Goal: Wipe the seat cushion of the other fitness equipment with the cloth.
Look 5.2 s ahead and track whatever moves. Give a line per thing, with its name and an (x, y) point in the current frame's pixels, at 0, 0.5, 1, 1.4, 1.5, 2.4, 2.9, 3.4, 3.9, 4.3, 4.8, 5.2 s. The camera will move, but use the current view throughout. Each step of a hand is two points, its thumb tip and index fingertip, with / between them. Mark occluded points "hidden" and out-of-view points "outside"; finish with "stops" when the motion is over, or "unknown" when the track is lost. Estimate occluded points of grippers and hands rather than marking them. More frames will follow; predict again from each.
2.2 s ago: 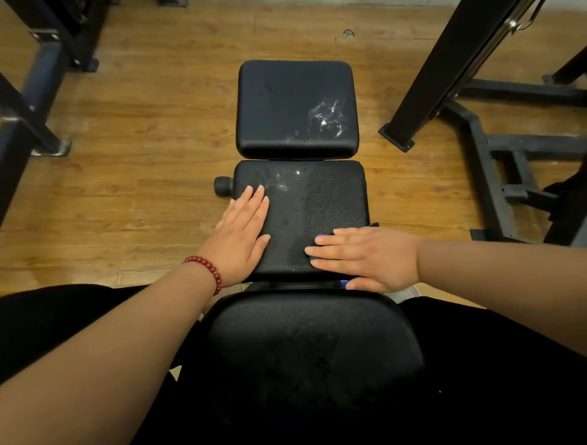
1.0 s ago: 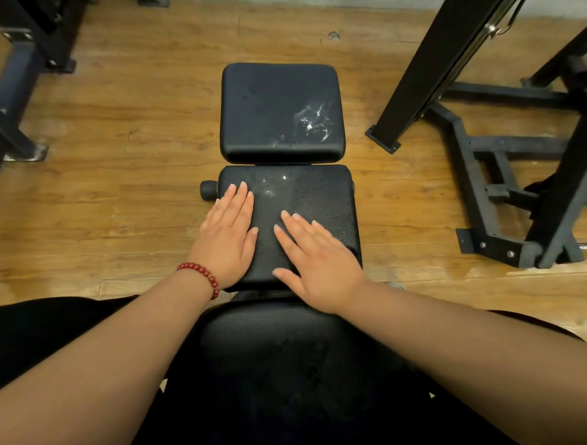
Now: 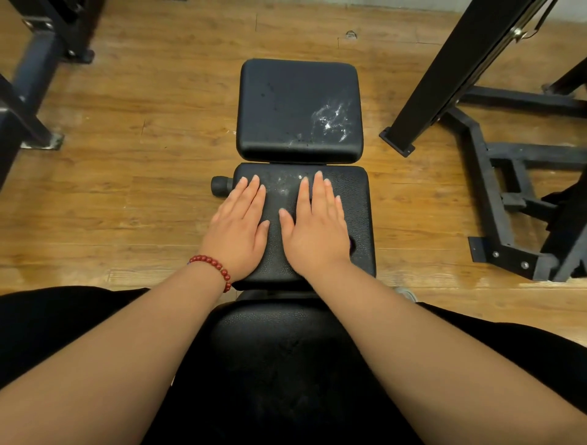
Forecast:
purple cloth with black trim: (351, 245) (345, 229) (349, 227) (346, 225) (345, 224) hidden hidden hidden hidden hidden hidden hidden
left hand: (265, 215)/(259, 179) (264, 215)/(253, 178) (251, 210)/(232, 173) (243, 205)/(227, 177) (243, 206)/(226, 177) (243, 206)/(228, 177) (242, 205)/(228, 177) (241, 206)/(228, 178) (239, 207)/(229, 179) (240, 213)/(228, 184) (238, 218)/(227, 190) (238, 218)/(227, 190)
right hand: (284, 209)/(308, 177) (280, 193)/(305, 161) (287, 189)/(312, 158) (296, 189)/(317, 157) (278, 192)/(301, 160) (278, 185)/(292, 152) (268, 217)/(267, 185) (267, 235)/(267, 205) (267, 243)/(264, 216) (273, 261)/(265, 229) (269, 275)/(261, 245) (264, 265)/(262, 234)

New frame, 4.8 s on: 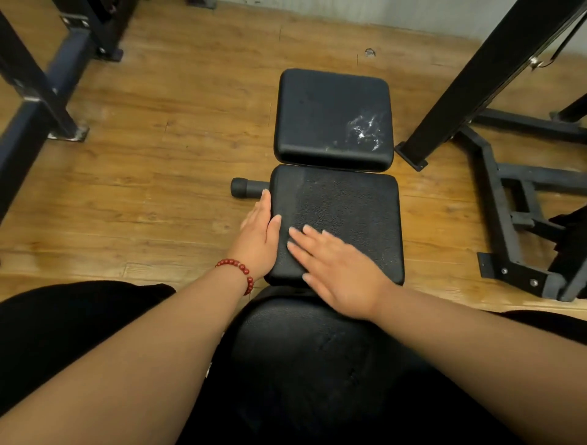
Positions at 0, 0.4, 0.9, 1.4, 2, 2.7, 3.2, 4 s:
purple cloth with black trim: hidden hidden hidden hidden (323, 253) (320, 246) (323, 283) (308, 283)
left hand: (276, 215)/(266, 189) (276, 216)/(266, 189) (272, 220)/(265, 194) (267, 215)/(265, 190) (325, 231)/(299, 184) (315, 233)/(299, 196) (315, 222)/(292, 187) (315, 215)/(303, 181)
right hand: (305, 271)/(296, 243) (302, 261)/(297, 232) (302, 271)/(294, 242) (286, 247)/(282, 216) (348, 216)/(341, 196) (345, 220)/(341, 195) stops

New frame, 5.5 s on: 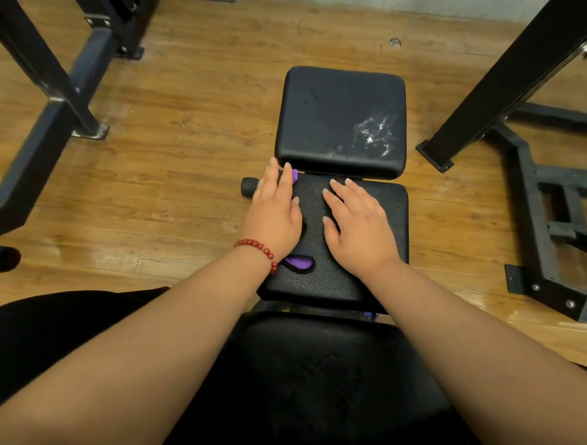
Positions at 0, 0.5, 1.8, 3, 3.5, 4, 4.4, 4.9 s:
purple cloth with black trim: (297, 255) (284, 228) (273, 211) (270, 209) (276, 230) (276, 243) (277, 238) (265, 235)
left hand: (292, 198)/(284, 162) (273, 197)/(270, 173) (263, 180)/(272, 173) (265, 175)/(276, 182) (270, 201)/(267, 186) (268, 210)/(266, 196) (264, 204)/(264, 195) (257, 201)/(270, 206)
right hand: (325, 218)/(327, 198) (301, 199)/(299, 184) (284, 198)/(283, 176) (291, 193)/(285, 176) (293, 192)/(287, 178) (289, 196)/(286, 184) (291, 196)/(286, 184) (287, 209)/(287, 188)

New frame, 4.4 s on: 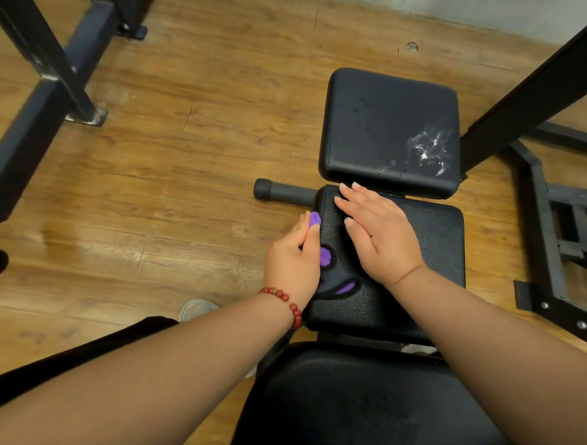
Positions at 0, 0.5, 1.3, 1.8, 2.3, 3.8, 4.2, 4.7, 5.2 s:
purple cloth with black trim: (327, 261) (313, 257) (320, 270) (333, 280) (327, 274) (333, 301) (333, 308) (360, 315) (375, 308)
left hand: (316, 223)/(311, 210) (305, 218)/(319, 224) (308, 230)/(311, 222) (323, 243)/(313, 210) (315, 234)/(304, 209) (309, 264)/(303, 268) (317, 271)/(303, 277) (358, 291)/(340, 255) (377, 276)/(365, 248)
right hand: (348, 216)/(336, 200) (344, 231)/(338, 204) (344, 233)/(337, 208) (346, 260)/(344, 221) (346, 260)/(344, 221) (345, 269)/(344, 228) (349, 274)/(345, 233) (396, 296)/(394, 262) (405, 294)/(392, 264)

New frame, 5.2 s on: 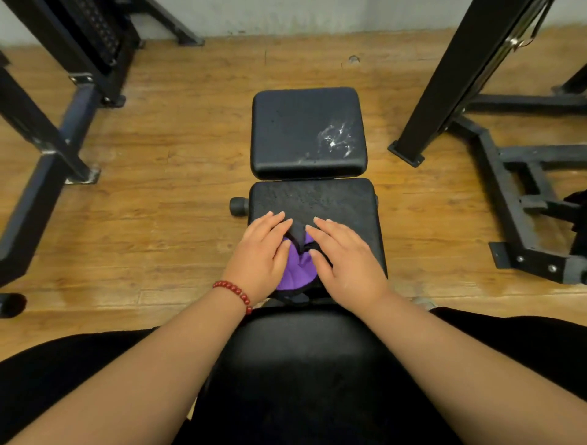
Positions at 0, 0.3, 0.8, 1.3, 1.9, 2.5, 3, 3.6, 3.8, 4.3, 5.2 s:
purple cloth with black trim: (297, 267) (288, 262) (308, 250) (339, 226) (351, 229) (401, 237) (385, 252) (382, 253) (380, 267) stops
left hand: (288, 239)/(287, 224) (274, 239)/(276, 227) (297, 232)/(301, 233) (339, 230)/(336, 206) (324, 208)/(323, 194) (346, 217)/(352, 208) (369, 227)/(360, 200) (368, 231)/(361, 205) (369, 232)/(364, 208) (371, 236)/(370, 210) (368, 232)/(370, 207)
right hand: (311, 249)/(309, 231) (292, 253)/(294, 234) (319, 239)/(321, 231) (348, 195)/(337, 213) (347, 208)/(348, 207) (404, 205)/(399, 210) (392, 240)/(386, 230) (383, 238)/(383, 231) (384, 253)/(385, 240) (390, 241)/(382, 234) (383, 239)/(373, 236)

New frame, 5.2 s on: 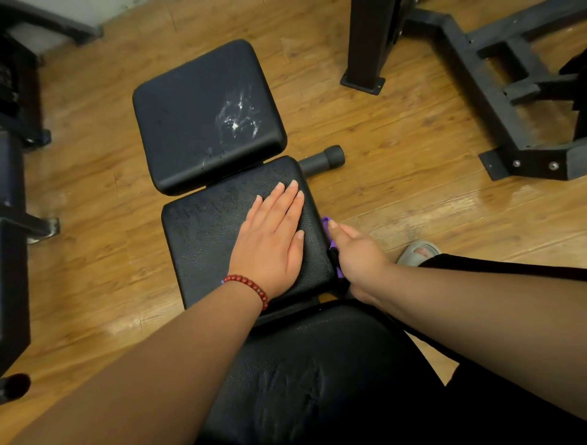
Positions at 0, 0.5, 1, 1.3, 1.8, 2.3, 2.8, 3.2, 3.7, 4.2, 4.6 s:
purple cloth with black trim: (332, 248) (322, 246) (311, 230) (313, 245) (319, 215) (316, 203) (316, 205) (309, 196) (304, 207) (298, 204) (300, 197)
left hand: (298, 226)/(296, 191) (295, 221)/(287, 183) (294, 221)/(288, 186) (295, 221)/(287, 187) (296, 221)/(287, 186) (295, 220)/(287, 186) (297, 220)/(285, 183) (289, 195)/(271, 161) (285, 196)/(272, 163) stops
right hand: (327, 220)/(315, 221) (319, 234)/(314, 204) (309, 213)/(304, 187) (311, 226)/(306, 200) (317, 199)/(312, 186) (313, 187)/(303, 180) (314, 191)/(306, 182) (308, 176)/(305, 163) (301, 191)/(296, 168) (295, 190)/(288, 166) (296, 181)/(292, 158)

